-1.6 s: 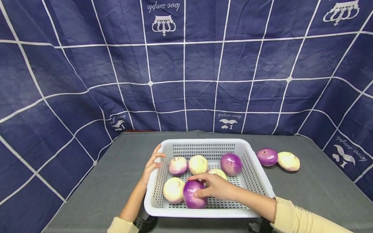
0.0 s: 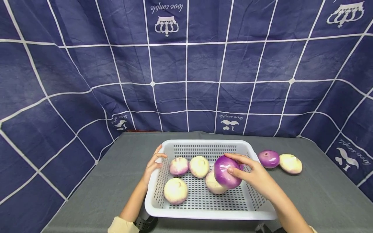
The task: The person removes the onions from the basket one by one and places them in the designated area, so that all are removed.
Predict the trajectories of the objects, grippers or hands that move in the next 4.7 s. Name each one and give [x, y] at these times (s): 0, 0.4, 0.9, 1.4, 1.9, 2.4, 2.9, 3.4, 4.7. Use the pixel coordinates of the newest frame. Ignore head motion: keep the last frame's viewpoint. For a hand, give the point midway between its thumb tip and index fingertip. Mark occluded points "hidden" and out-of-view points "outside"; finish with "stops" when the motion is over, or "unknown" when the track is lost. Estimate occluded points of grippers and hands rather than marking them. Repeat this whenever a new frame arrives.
large purple onion: [228, 172] [243, 163] [262, 156] [280, 153] [298, 149] [313, 154] [320, 162] [316, 167] [317, 168]
right hand: [226, 163] [243, 155] [266, 149] [286, 145] [307, 144] [324, 150] [332, 161] [328, 166] [335, 154]

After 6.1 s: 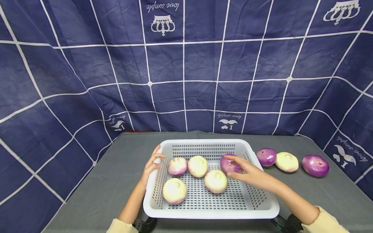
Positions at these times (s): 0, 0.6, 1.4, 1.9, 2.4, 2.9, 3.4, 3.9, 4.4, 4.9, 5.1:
pale cream onion: [216, 181] [216, 181] [216, 181] [215, 182] [215, 182] [216, 182] [217, 178] [220, 172] [227, 171] [238, 166] [245, 166]
right hand: [225, 167] [213, 175] [211, 178] [211, 182] [211, 184] [212, 182] [214, 178] [219, 172] [227, 170] [242, 165] [249, 166]

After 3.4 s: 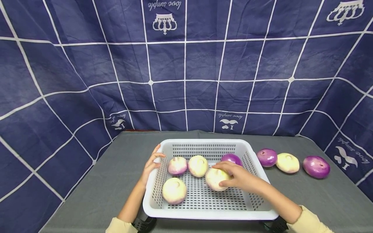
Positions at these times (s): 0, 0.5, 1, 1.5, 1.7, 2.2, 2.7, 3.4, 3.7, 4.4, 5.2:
pale cream onion: [217, 179] [221, 172] [227, 171] [239, 166] [246, 167] [267, 168] [281, 172] [277, 175] [276, 176] stops
right hand: [215, 178] [220, 172] [227, 170] [243, 166] [250, 167] [273, 168] [288, 172] [281, 173] [279, 173] [280, 173] [275, 165]

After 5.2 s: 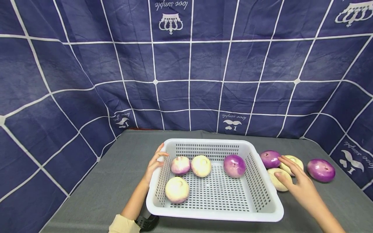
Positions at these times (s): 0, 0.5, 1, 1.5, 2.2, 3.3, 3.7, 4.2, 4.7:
right hand: [279, 167] [260, 166] [245, 164] [237, 163] [230, 161] [229, 168] [229, 168] [227, 164] [232, 165]

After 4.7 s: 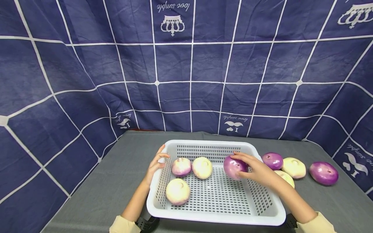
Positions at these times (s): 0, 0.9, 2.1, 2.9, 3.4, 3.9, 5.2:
purple onion with pale patch: [236, 167] [244, 170] [293, 181] [312, 181] [307, 180] [308, 181] [308, 186]
right hand: [233, 167] [243, 169] [300, 181] [321, 180] [315, 177] [316, 178] [312, 181]

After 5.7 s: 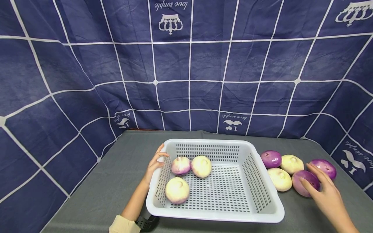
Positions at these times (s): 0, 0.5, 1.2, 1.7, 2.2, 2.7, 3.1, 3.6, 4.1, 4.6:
right hand: [307, 173] [301, 171] [274, 174] [255, 176] [233, 175] [215, 177] [202, 177] [181, 184] [175, 186] [175, 185]

